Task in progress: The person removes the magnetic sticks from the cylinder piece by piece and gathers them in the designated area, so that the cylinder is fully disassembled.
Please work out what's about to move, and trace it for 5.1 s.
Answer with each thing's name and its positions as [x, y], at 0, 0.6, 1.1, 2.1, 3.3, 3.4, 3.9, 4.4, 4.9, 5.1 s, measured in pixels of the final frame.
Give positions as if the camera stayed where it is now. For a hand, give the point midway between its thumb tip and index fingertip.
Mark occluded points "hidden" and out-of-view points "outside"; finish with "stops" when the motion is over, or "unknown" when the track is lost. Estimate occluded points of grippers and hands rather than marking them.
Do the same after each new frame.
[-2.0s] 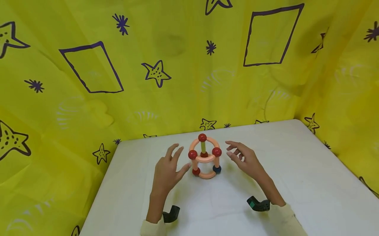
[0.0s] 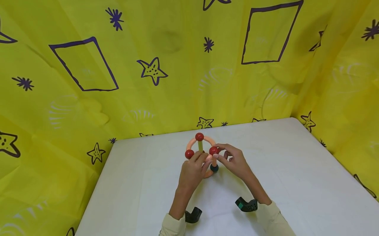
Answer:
curved peach magnetic stick: [207, 158] [207, 158] [208, 161] [201, 164] [195, 165] [195, 165] [195, 165] [195, 165] [200, 167] [203, 168]
red magnetic ball: [189, 154] [189, 154] [189, 154] [189, 154] [190, 154] [191, 154] [190, 154] [191, 154] [193, 158] [195, 160]
left hand: [213, 160] [213, 160] [213, 162] [208, 167] [194, 155] [194, 155] [194, 155] [195, 156] [198, 158] [200, 161]
right hand: [217, 152] [217, 152] [217, 152] [217, 152] [219, 160] [216, 163] [214, 169] [213, 168] [214, 166] [214, 165]

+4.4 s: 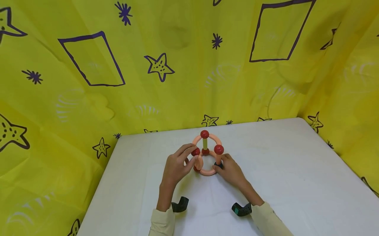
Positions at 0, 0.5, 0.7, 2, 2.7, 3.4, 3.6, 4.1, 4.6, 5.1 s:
curved peach magnetic stick: [200, 163] [205, 164] [208, 165] [214, 166] [214, 165] [220, 167] [220, 167] [223, 167] [227, 165] [236, 165]
red magnetic ball: [196, 151] [199, 155] [200, 158] [206, 159] stops
straight peach magnetic stick: [198, 164] [199, 166] [201, 168] [206, 169] stops
left hand: [200, 154] [203, 156] [205, 159] [210, 161] stops
right hand: [218, 166] [219, 164] [218, 163] [226, 159] [213, 164] [214, 163] [214, 163] [217, 162] [225, 160] [235, 159]

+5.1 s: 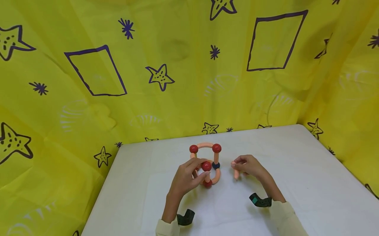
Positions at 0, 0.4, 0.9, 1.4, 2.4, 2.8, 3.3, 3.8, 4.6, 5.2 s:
curved peach magnetic stick: hidden hidden hidden hidden hidden hidden [198, 164] [199, 164] [203, 167] [205, 168]
right hand: [235, 165] [239, 166] [241, 164] [241, 163] [246, 155] [232, 161] [215, 172] [211, 174] [207, 174] [216, 168]

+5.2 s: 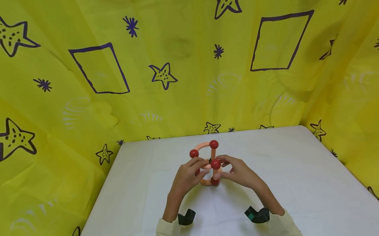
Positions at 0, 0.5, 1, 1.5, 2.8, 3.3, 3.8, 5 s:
left hand: [211, 169] [213, 168] [212, 169] [212, 170] [213, 173] [220, 170] stops

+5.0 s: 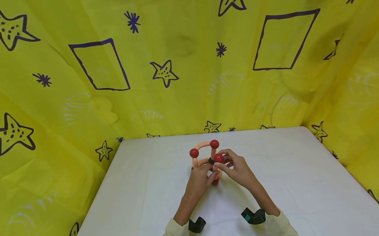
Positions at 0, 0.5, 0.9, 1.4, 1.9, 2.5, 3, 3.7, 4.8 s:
red magnetic ball: [219, 158] [224, 153] [231, 147] [230, 139] [228, 138] stops
left hand: [220, 171] [219, 171] [219, 172] [219, 171] [220, 172] [220, 172] [220, 172] [220, 174] [222, 180]
right hand: [220, 162] [225, 153] [232, 147] [232, 140] [229, 140] [229, 140] [230, 140] [233, 140] [217, 167]

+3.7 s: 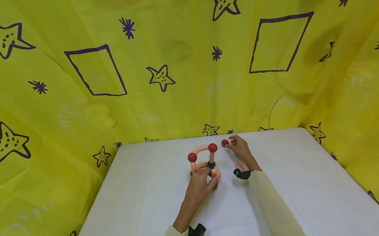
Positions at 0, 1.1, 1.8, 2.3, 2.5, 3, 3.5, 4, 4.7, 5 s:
straight peach magnetic stick: [214, 176] [214, 176] [216, 175] [218, 173] [219, 173] [219, 173] [218, 173] [219, 169] [220, 166] [222, 164]
left hand: [218, 177] [220, 183] [217, 185] stops
right hand: [231, 142] [215, 171] [216, 176] [217, 181] [217, 181] [217, 181] [217, 181] [218, 177] [219, 174] [222, 169]

